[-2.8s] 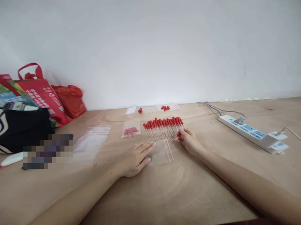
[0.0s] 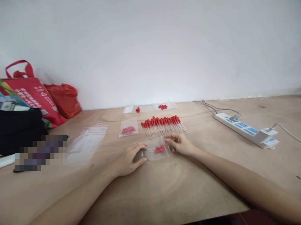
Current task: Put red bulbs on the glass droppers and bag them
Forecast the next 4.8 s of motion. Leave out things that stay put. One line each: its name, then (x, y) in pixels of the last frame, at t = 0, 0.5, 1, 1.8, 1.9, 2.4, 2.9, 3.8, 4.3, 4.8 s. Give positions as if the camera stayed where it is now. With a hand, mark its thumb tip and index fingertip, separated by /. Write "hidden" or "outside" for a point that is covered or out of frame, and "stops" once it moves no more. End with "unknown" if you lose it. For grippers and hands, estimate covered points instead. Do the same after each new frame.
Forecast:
glass dropper with red bulb: hidden (177, 123) (177, 124) (177, 132) (177, 133) (156, 145) (153, 147) stops
glass dropper with red bulb: hidden hidden hidden hidden hidden hidden hidden (180, 126) (178, 126) (172, 137)
left hand: (145, 158)/(147, 151) (144, 159)/(142, 155) (144, 159)/(141, 156) (144, 159)/(141, 156) (144, 159)/(141, 156) (145, 159)/(146, 145) (145, 159)/(146, 145) (145, 160)/(151, 150) stops
right hand: (167, 139)/(164, 137) (172, 120)/(176, 118) (172, 117)/(174, 117) (183, 123)/(187, 124) (184, 123)/(187, 125) (164, 138)/(170, 137) (164, 144)/(164, 144) (176, 124)/(176, 123) (178, 122)/(181, 115) (172, 134)/(174, 129)

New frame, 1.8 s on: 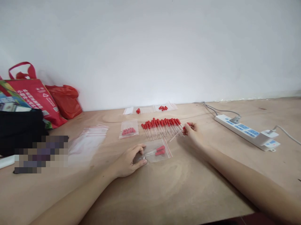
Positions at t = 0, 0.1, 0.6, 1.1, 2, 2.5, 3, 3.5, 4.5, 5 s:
glass dropper with red bulb: (178, 134) (178, 135) (157, 147) (153, 148) stops
glass dropper with red bulb: hidden hidden hidden hidden (181, 127) (179, 127) (172, 139) (157, 149) (154, 147) (154, 147)
left hand: (145, 160)/(142, 157) (145, 161)/(142, 157) (145, 161)/(147, 147) (145, 161)/(147, 147) (145, 162)/(152, 152) (146, 162)/(152, 152) (146, 162)/(153, 151) (146, 162)/(152, 148) (146, 163)/(153, 153) (145, 163)/(150, 154)
right hand: (184, 124)/(187, 126) (184, 125)/(188, 126) (165, 140)/(171, 139) (164, 146)/(164, 145) (176, 126)/(177, 124) (178, 124)/(182, 116) (173, 136)/(175, 131) (163, 147)/(167, 147) (175, 128)/(176, 129) (175, 127)/(174, 126)

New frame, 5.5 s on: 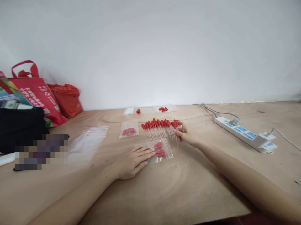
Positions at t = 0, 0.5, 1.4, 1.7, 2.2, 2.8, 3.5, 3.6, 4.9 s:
clear zip bag: (156, 153) (156, 152) (155, 151) (155, 151) (155, 151) (152, 154) (136, 166) (128, 158) (117, 131)
glass dropper with red bulb: (177, 136) (177, 134) (162, 145) (156, 149) hidden hidden hidden hidden hidden
right hand: (175, 132)/(176, 122) (175, 134)/(183, 124) (168, 140)/(170, 139) (163, 145)/(166, 145) (162, 145)/(165, 146) (162, 152)/(166, 151) stops

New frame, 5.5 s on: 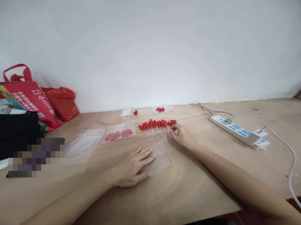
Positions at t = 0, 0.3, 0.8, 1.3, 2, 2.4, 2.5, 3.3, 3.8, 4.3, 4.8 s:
left hand: (150, 176)/(157, 156) (150, 177)/(157, 158) (149, 170)/(155, 161) stops
right hand: (172, 132)/(170, 130) (168, 128)/(169, 125) (171, 128)/(176, 118) (172, 132)/(177, 124) (175, 131)/(179, 124) (172, 133)/(176, 127) (171, 134)/(175, 128) (171, 135)/(175, 128) (176, 131)/(181, 126) stops

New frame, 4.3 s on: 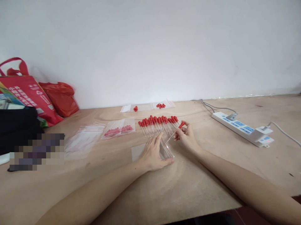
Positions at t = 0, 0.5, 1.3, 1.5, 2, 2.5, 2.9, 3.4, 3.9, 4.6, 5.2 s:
clear zip bag: (152, 153) (152, 153) (152, 153) (152, 153) (152, 153) (153, 152) (156, 153) (156, 153) (159, 153) stops
glass dropper with red bulb: (174, 133) (175, 133) (174, 134) (171, 136) (168, 138) (161, 147) (157, 152) stops
glass dropper with red bulb: hidden hidden hidden hidden hidden hidden hidden hidden hidden (172, 123) (177, 132)
left hand: (172, 161)/(164, 133) (173, 162)/(168, 141) (173, 161)/(167, 138) (173, 162)/(167, 138) (172, 161)/(167, 138) (155, 158)/(157, 148) (146, 166)/(150, 151) (151, 164)/(153, 148) (146, 160)/(152, 154) stops
right hand: (176, 127)/(181, 122) (176, 127)/(182, 122) (175, 128)/(180, 123) (173, 130)/(177, 127) (170, 133)/(174, 131) (167, 146)/(170, 144) (166, 150)/(168, 147) (164, 151)/(166, 151) (168, 134)/(171, 134) (170, 124)/(172, 113) (176, 130)/(182, 121)

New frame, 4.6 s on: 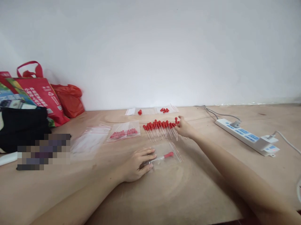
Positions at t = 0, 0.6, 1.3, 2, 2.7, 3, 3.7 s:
glass dropper with red bulb: (177, 128) (182, 137) (178, 140) (164, 151) (161, 153) stops
right hand: (175, 128)/(177, 118) (181, 135)/(187, 126) (181, 135)/(183, 133) (171, 148)/(169, 151) (174, 129)/(174, 127) unknown

